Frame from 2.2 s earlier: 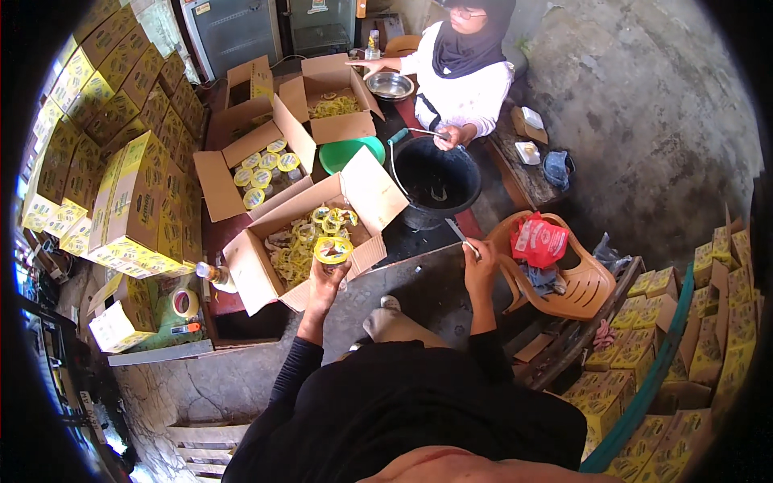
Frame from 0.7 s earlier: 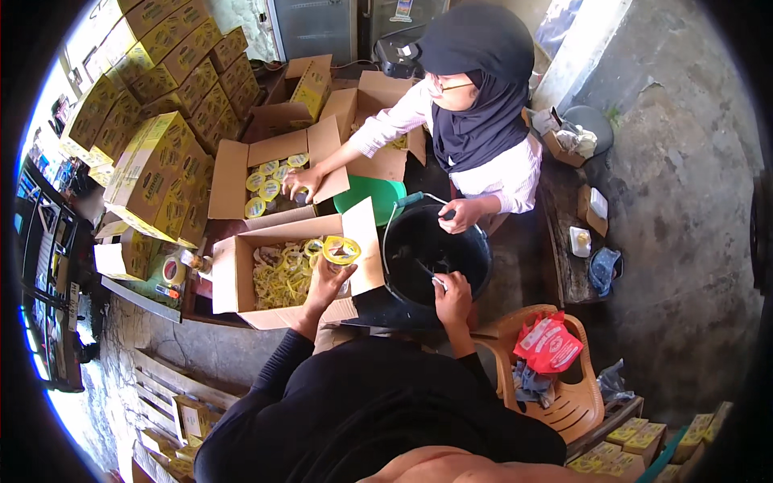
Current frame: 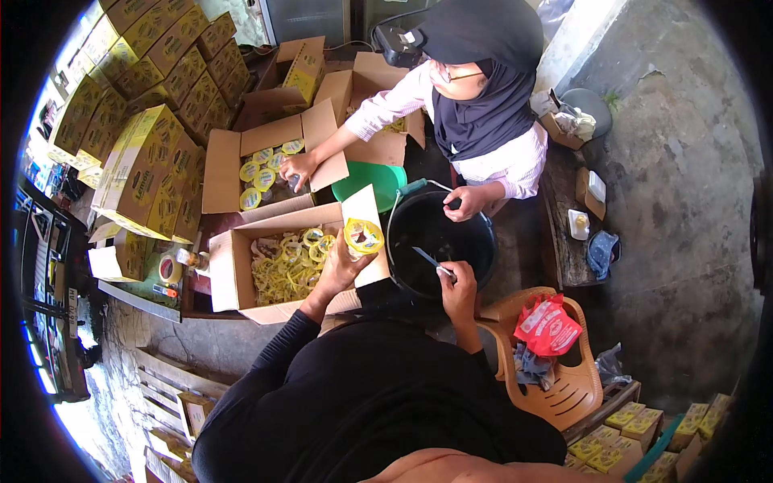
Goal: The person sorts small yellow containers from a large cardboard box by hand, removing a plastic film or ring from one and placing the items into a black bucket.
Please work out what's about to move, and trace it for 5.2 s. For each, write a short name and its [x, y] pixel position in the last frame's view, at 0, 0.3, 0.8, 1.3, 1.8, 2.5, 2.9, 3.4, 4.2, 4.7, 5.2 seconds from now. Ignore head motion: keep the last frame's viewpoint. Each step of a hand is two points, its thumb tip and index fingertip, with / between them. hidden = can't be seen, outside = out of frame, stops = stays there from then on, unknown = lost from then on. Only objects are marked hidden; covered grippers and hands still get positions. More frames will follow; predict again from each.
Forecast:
clear plastic cup with yellow rim: [360, 239] [366, 255] [359, 265] [376, 255] [408, 235] [400, 249] [397, 250] [397, 249] [399, 258] [395, 260] [400, 251]
small knife with white handle: [435, 263] [415, 270] [394, 274] [412, 269] [437, 260] [429, 271] [429, 268] [427, 268] [428, 273] [424, 275] [434, 270]
left hand: [374, 256]/[356, 229] [375, 269]/[355, 236] [361, 274]/[348, 248] [376, 269]/[368, 239] [402, 255]/[406, 225] [405, 269]/[398, 244] [401, 268]/[391, 241] [397, 270]/[394, 235] [401, 277]/[396, 253] [401, 279]/[391, 252] [401, 268]/[396, 243]
right hand: [441, 272]/[443, 266] [427, 278]/[427, 270] [413, 280]/[407, 275] [426, 275]/[422, 268] [444, 269]/[443, 264] [437, 277]/[435, 272] [437, 275]/[435, 270] [436, 276]/[435, 269] [434, 279]/[432, 273] [434, 281]/[431, 277] [440, 277]/[440, 270]

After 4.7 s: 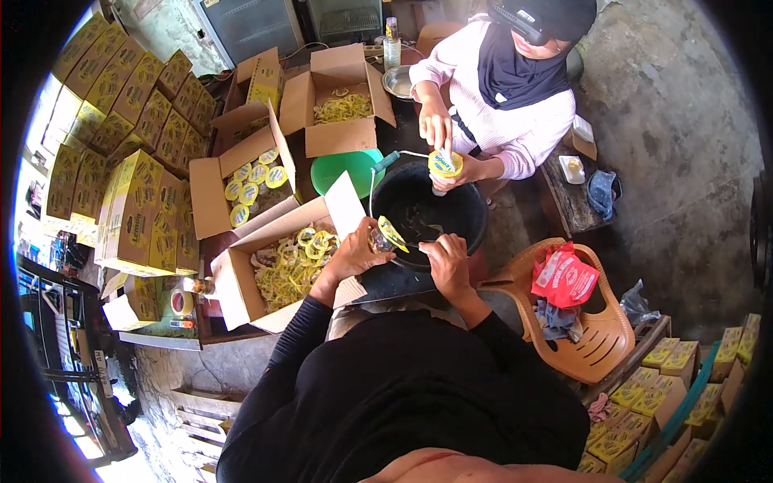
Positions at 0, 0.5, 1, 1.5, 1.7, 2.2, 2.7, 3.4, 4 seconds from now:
left hand: [394, 255]/[379, 231] [392, 244]/[382, 221] [395, 248]/[379, 227] [392, 245]/[380, 231] [399, 252]/[380, 228] [394, 254]/[384, 234] [395, 251]/[379, 226] [384, 251]/[387, 240] [383, 244]/[380, 229]

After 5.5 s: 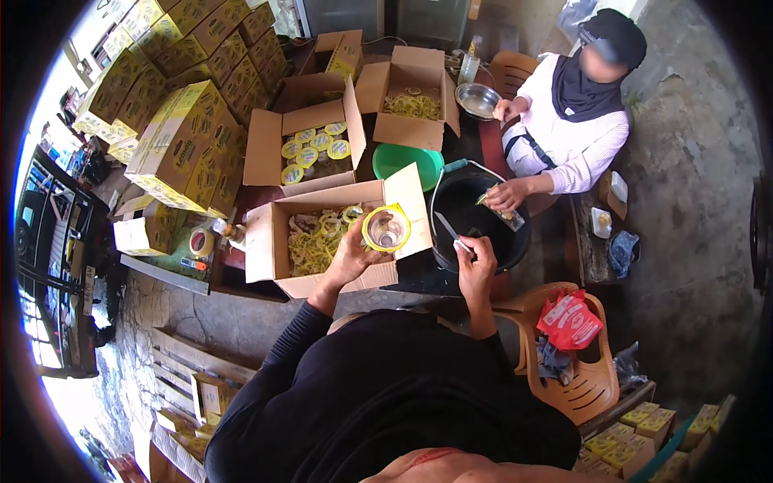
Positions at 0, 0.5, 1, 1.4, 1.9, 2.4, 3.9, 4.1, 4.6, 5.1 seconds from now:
clear plastic cup with yellow rim: [385, 229] [386, 236] [391, 262] [400, 266] [431, 251] [431, 223] [439, 219] [446, 228] stops
small knife with white handle: [455, 237] [464, 255] [418, 268] [412, 259] [449, 247] [480, 251] [467, 257] [472, 257] [472, 256] [469, 263]
left hand: [389, 255]/[381, 217] [384, 256]/[385, 215] [384, 275]/[388, 245] [384, 262]/[389, 233] [414, 227]/[424, 229] [439, 222]/[419, 206] [449, 220]/[431, 203] [453, 225]/[440, 206] [444, 227]/[437, 204] [445, 223]/[440, 210]
right hand: [459, 246]/[462, 240] [465, 266]/[470, 261] [418, 279]/[423, 271] [416, 268]/[418, 261] [454, 253]/[455, 246] [480, 259]/[484, 251] [468, 266]/[472, 261] stops

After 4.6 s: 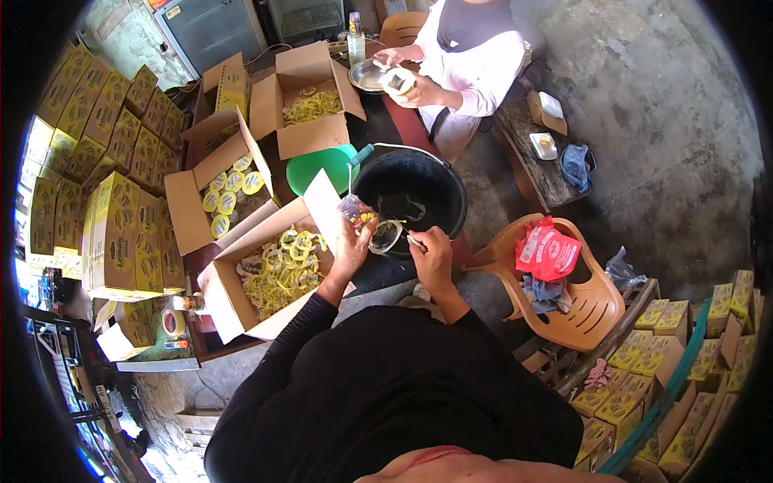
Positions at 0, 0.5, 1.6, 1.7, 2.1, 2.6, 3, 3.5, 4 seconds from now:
clear plastic cup with yellow rim: [370, 222] [371, 227] [367, 210] [366, 210] [375, 217] [380, 217] [366, 212] [371, 214] [363, 205]
small knife with white handle: [411, 239] [411, 246] [415, 235] [414, 236] [419, 235] [418, 234] [409, 239] [406, 228] [406, 219]
left hand: [372, 222]/[356, 202] [371, 218]/[362, 206] [367, 200]/[364, 194] [371, 201]/[366, 195] [379, 206]/[373, 200] [378, 207]/[375, 197] [367, 202]/[365, 198] [365, 201]/[367, 199] [357, 191]/[355, 187]
right hand: [410, 242]/[412, 237] [410, 247]/[413, 243] [415, 242]/[417, 235] [416, 243]/[417, 235] [419, 242]/[421, 235] [418, 237]/[421, 231] [414, 247]/[415, 241] [408, 240]/[409, 231] [412, 231]/[411, 222]

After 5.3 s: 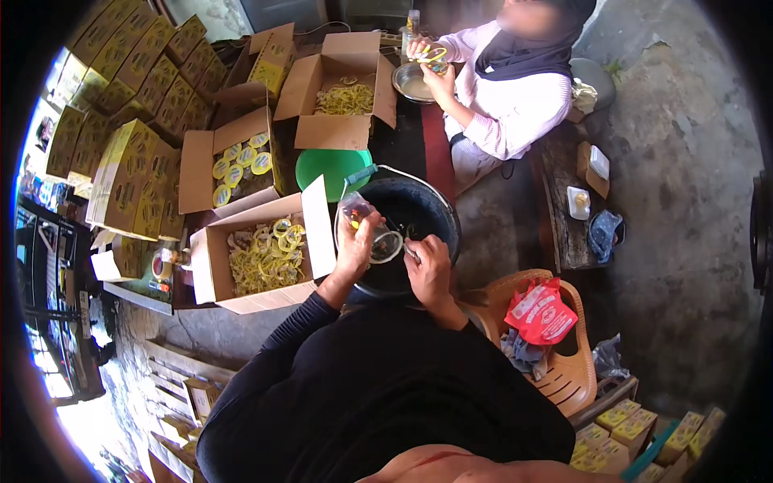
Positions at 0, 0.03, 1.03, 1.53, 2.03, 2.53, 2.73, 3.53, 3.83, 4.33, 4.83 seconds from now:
clear plastic cup with yellow rim: [371, 228] [371, 229] [359, 230] [350, 229] [323, 258] [297, 254] [298, 255] [347, 244] [359, 250] [352, 248] [354, 256]
small knife with white handle: [407, 250] [407, 248] [396, 242] [387, 226] [334, 236] [319, 258] [318, 256] [366, 269] [380, 248] [372, 268] [384, 252]
left hand: [371, 211]/[371, 208] [374, 213]/[373, 208] [355, 210]/[361, 208] [329, 220]/[336, 206] [328, 280]/[316, 226] [307, 269]/[290, 232] [310, 270]/[296, 232] [356, 261]/[354, 242] [370, 261]/[358, 237] [365, 251]/[351, 232] [362, 263]/[355, 234]
right hand: [408, 255]/[409, 245] [407, 251]/[408, 242] [396, 252]/[398, 250] [384, 239]/[384, 233] [343, 245]/[344, 238] [322, 269]/[327, 265] [321, 271]/[325, 267] [365, 275]/[368, 271] [377, 257]/[383, 254] [371, 273]/[373, 268] [380, 262]/[385, 260]

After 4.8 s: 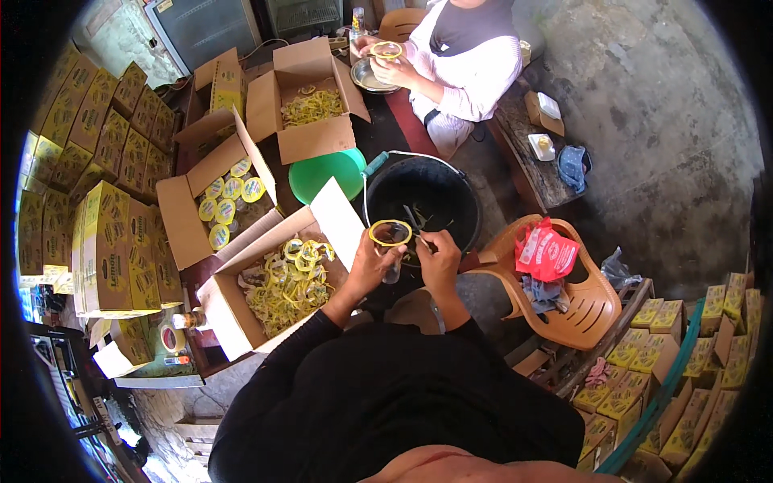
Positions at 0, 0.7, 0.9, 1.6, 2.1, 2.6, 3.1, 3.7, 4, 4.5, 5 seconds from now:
clear plastic cup with yellow rim: [390, 245] [384, 242] [393, 242] [385, 240] [378, 229] [379, 231] [382, 234] [387, 231] [395, 224] stops
small knife with white handle: [419, 231] [411, 245] [415, 231] [410, 234] [421, 233] [410, 244] [407, 234] [419, 243] [425, 224] [423, 226] [426, 235]
left hand: [402, 249]/[384, 225] [397, 239]/[375, 218] [403, 242]/[383, 217] [399, 239]/[380, 213] [385, 226]/[377, 209] [390, 229]/[375, 217] [395, 234]/[377, 225] [397, 236]/[384, 224] [404, 235]/[392, 218] stops

